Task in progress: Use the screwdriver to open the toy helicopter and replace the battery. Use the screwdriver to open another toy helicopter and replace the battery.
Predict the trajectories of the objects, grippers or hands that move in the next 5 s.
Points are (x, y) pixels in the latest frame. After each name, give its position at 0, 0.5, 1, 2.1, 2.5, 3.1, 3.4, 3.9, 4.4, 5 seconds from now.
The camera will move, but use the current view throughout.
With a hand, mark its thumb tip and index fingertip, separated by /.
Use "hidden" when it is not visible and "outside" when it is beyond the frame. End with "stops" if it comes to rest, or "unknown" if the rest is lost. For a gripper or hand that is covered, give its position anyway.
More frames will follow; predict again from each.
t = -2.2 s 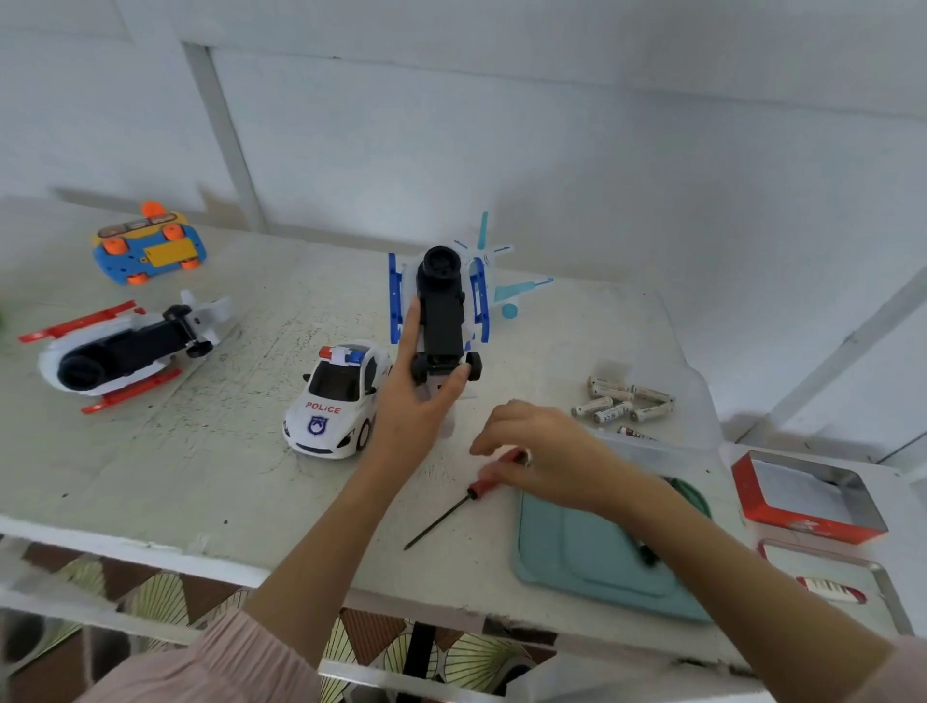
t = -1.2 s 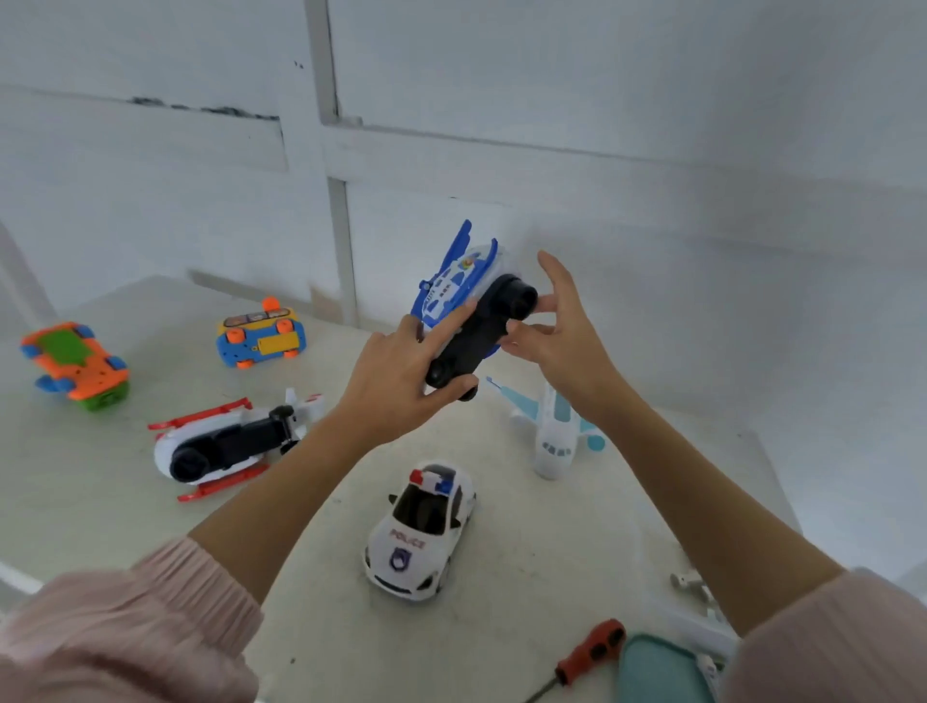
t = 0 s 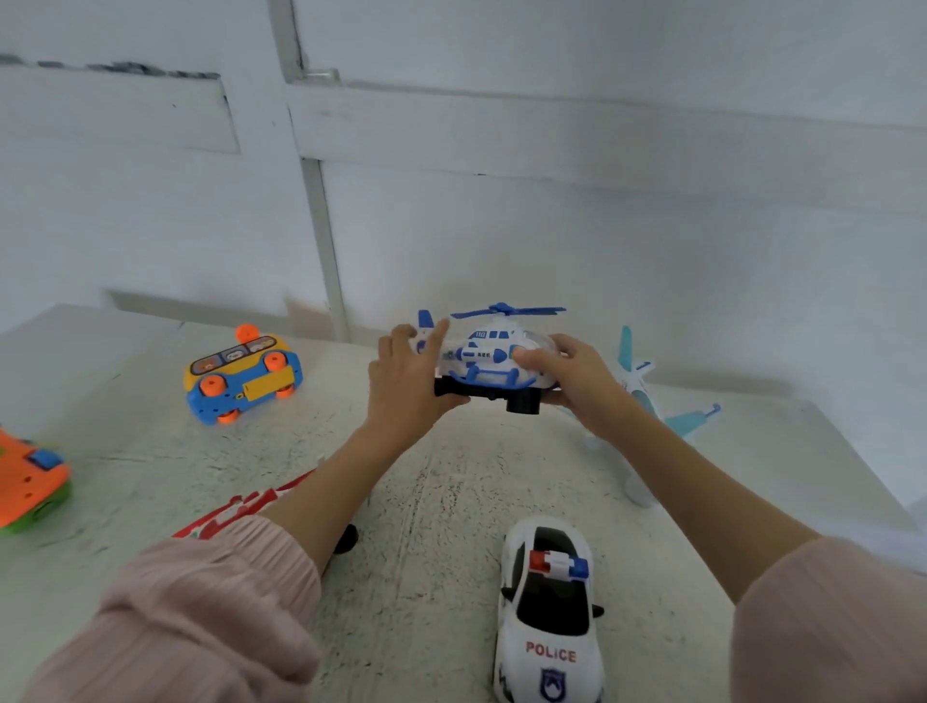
blue and white toy helicopter: (490, 357) (480, 340) (470, 377) (462, 397) stops
red and white toy helicopter: (261, 510) (261, 510) (261, 510) (261, 510) (261, 510) (261, 510) (261, 510) (259, 551) (220, 438) (364, 364)
left hand: (465, 390)/(440, 319) (442, 380)/(441, 363) (458, 360)/(430, 350) (448, 377)/(442, 367) (447, 374)/(436, 367) (320, 343)/(306, 325) (153, 470)/(144, 447) (186, 584)/(180, 554) (119, 475)/(74, 421) (399, 453)/(296, 341)
right hand: (511, 354)/(521, 348) (488, 345)/(512, 328) (491, 368)/(493, 353) (468, 389)/(476, 370) (468, 391)/(485, 371) (354, 375)/(357, 380) (230, 521)/(212, 499) (254, 597)/(174, 545) (170, 471)/(169, 401) (330, 351)/(353, 328)

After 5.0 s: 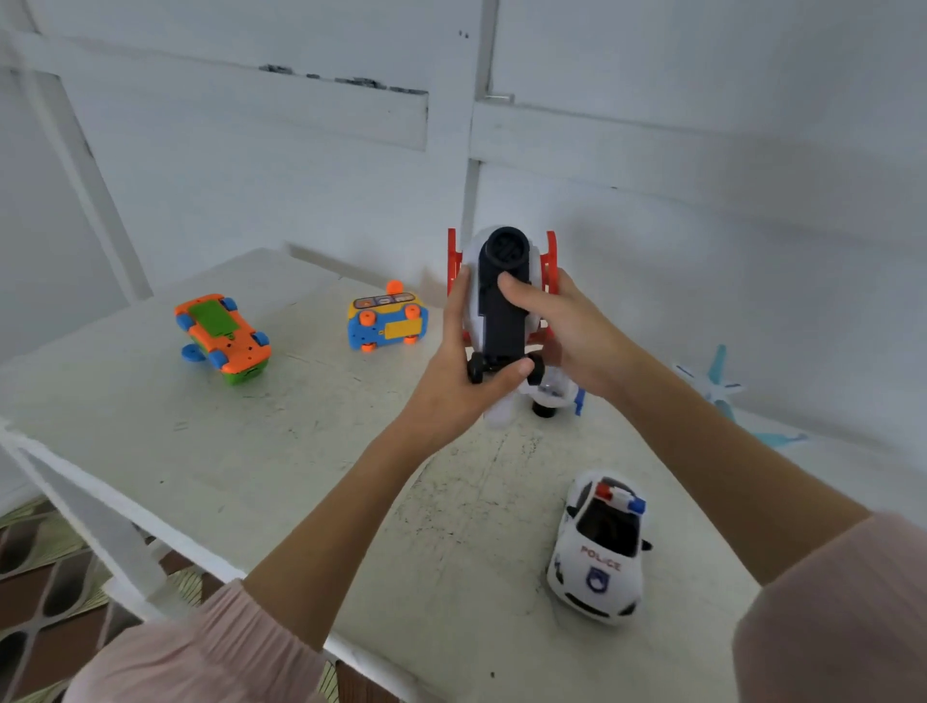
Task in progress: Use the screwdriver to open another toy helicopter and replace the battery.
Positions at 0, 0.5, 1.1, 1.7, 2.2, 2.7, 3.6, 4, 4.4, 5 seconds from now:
red and white toy helicopter: (501, 304) (695, 353) (785, 462) (762, 464) (742, 463) (740, 465) (754, 470) stops
red-handled screwdriver: hidden outside outside (901, 655) outside outside outside outside outside outside
left hand: (522, 361)/(472, 267) (743, 428)/(678, 313) (830, 540)/(782, 428) (791, 543)/(756, 445) (765, 542)/(730, 444) (770, 544)/(729, 444) (789, 550)/(747, 444) (791, 546)/(745, 441) (787, 543)/(750, 444) (787, 545)/(757, 446)
right hand: (495, 277)/(502, 274) (745, 344)/(702, 332) (817, 691)/(776, 653) (906, 695)/(914, 667) outside outside outside outside outside outside

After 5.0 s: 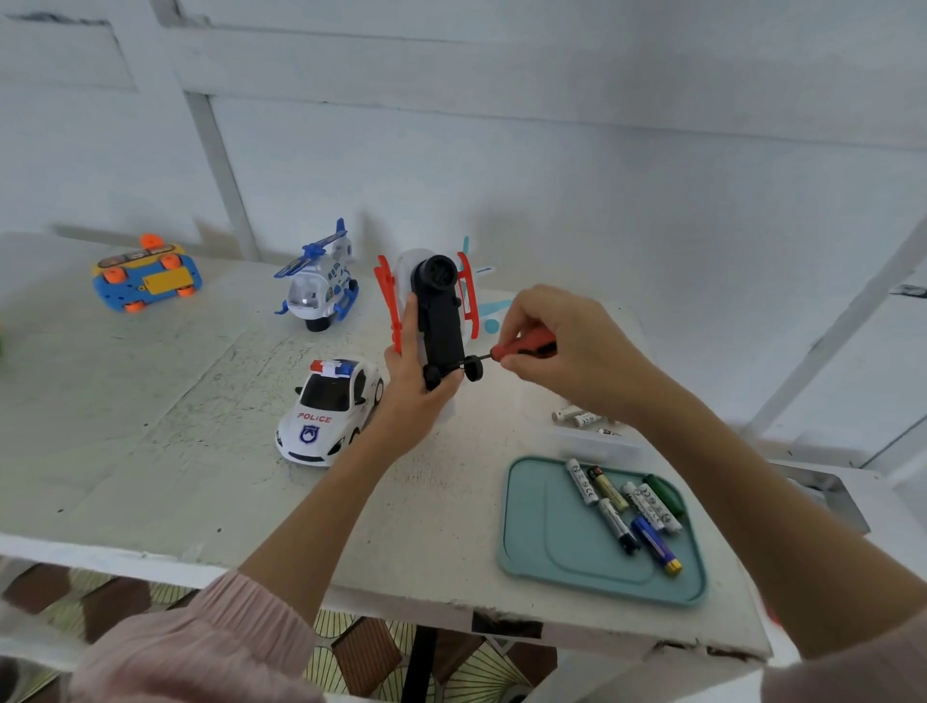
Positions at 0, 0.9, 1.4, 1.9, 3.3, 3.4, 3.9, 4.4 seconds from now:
red-handled screwdriver: (503, 349) (515, 354) (513, 364) (508, 375) (506, 386) (506, 386) (518, 375) (518, 334)
left hand: (456, 367)/(416, 294) (464, 367)/(421, 291) (460, 369)/(419, 291) (447, 369)/(408, 300) (438, 361)/(398, 295) (440, 361)/(401, 294) (450, 348)/(403, 287) (448, 349)/(414, 291)
right hand: (499, 349)/(508, 343) (532, 355)/(508, 357) (496, 363)/(512, 351) (509, 372)/(495, 362) (510, 391)/(505, 382) (511, 391)/(506, 383) (528, 382)/(520, 371) (530, 343)/(525, 337)

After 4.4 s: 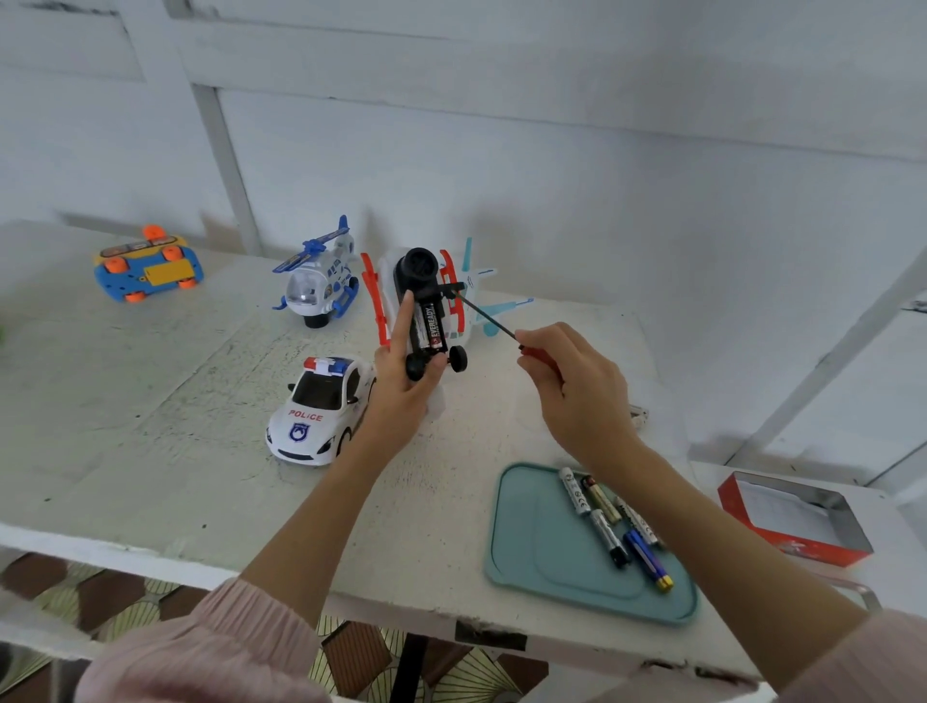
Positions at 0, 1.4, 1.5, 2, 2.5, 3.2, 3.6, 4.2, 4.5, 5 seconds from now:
red and white toy helicopter: (419, 307) (553, 252) (567, 253) (596, 261) (591, 272) (601, 283) (606, 279) (618, 279) stops
red-handled screwdriver: (513, 338) (611, 361) (622, 362) (643, 372) (676, 319) (687, 315) (713, 326) (692, 307) (708, 316) (694, 338)
black Eveready battery: (433, 325) (550, 281) (562, 284) (589, 288) (580, 298) (591, 308) (599, 352) (540, 400) stops
white AA battery: hidden hidden hidden hidden hidden hidden hidden (633, 287) (635, 292) (608, 429)
left hand: (443, 351)/(411, 290) (550, 308)/(562, 230) (563, 309)/(578, 232) (606, 309)/(605, 230) (580, 309)/(605, 245) (585, 317)/(625, 260) (591, 312)/(627, 255) (603, 318)/(647, 253) (596, 318)/(641, 258) (601, 319)/(641, 261)
right hand: (524, 347)/(521, 342) (619, 366)/(609, 357) (629, 365)/(618, 358) (649, 378)/(640, 380) (675, 324)/(677, 309) (693, 316)/(683, 306) (723, 328)/(715, 324) (698, 309)/(698, 308) (713, 319)/(712, 320) (701, 335)/(698, 335)

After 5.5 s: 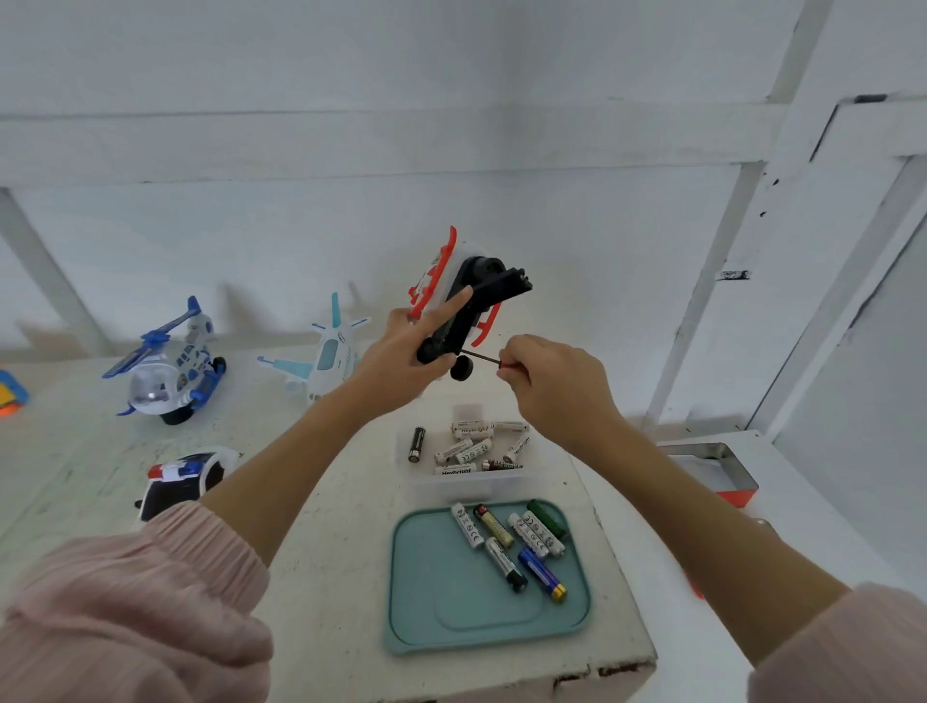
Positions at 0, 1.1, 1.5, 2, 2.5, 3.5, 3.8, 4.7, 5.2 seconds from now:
red and white toy helicopter: (456, 302) (452, 314) (455, 320) (470, 329) (481, 316) (294, 369) (290, 406) (285, 408) (298, 408)
red-handled screwdriver: (498, 361) (521, 330) (516, 324) (532, 345) (530, 353) (333, 573) (329, 595) (295, 573) (295, 573)
green AA battery: hidden (446, 331) (447, 339) (462, 359) (518, 451) stops
silver and black AA battery: (505, 564) (505, 564) (505, 564) (505, 564) (505, 564) (505, 564) (505, 564) (502, 566) (398, 490)
left hand: (456, 341)/(465, 278) (443, 353)/(457, 285) (444, 355)/(465, 290) (462, 355)/(484, 303) (468, 349)/(493, 295) (305, 415)/(278, 349) (300, 451)/(270, 383) (297, 453)/(272, 385) (306, 458)/(278, 388)
right hand: (506, 358)/(506, 359) (522, 331)/(537, 333) (514, 322)/(525, 321) (534, 342)/(542, 344) (532, 351)/(538, 352) (352, 569)/(339, 560) (346, 582)/(329, 578) (514, 586)/(473, 540) (399, 514)/(386, 469)

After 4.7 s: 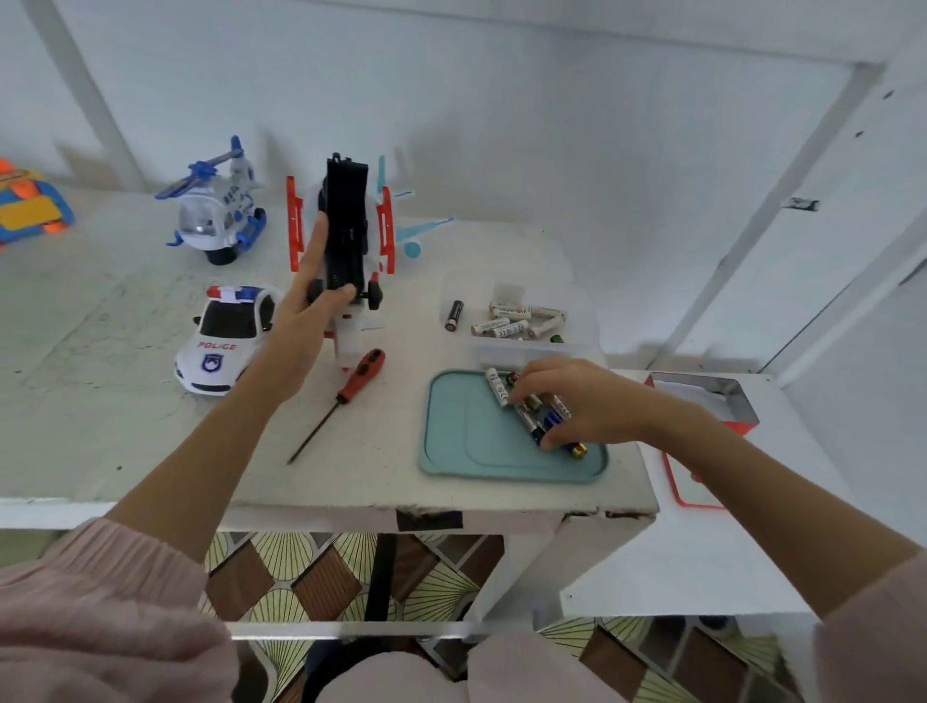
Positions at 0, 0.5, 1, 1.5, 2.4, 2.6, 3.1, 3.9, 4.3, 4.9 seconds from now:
silver and black AA battery: (530, 422) (453, 329) (371, 268) (359, 274) hidden hidden hidden (345, 263) stops
white AA battery: (498, 387) (498, 387) (498, 387) (498, 387) (498, 387) (498, 387) (498, 387) (498, 387) (502, 399) (462, 331)
right hand: (538, 440)/(504, 399) (450, 352)/(440, 311) (376, 289)/(362, 254) (360, 274)/(353, 273) (352, 277)/(361, 282) (352, 276)/(362, 280) (345, 255)/(370, 277) (508, 398)/(477, 366) (501, 425)/(465, 364) (437, 363)/(451, 320)

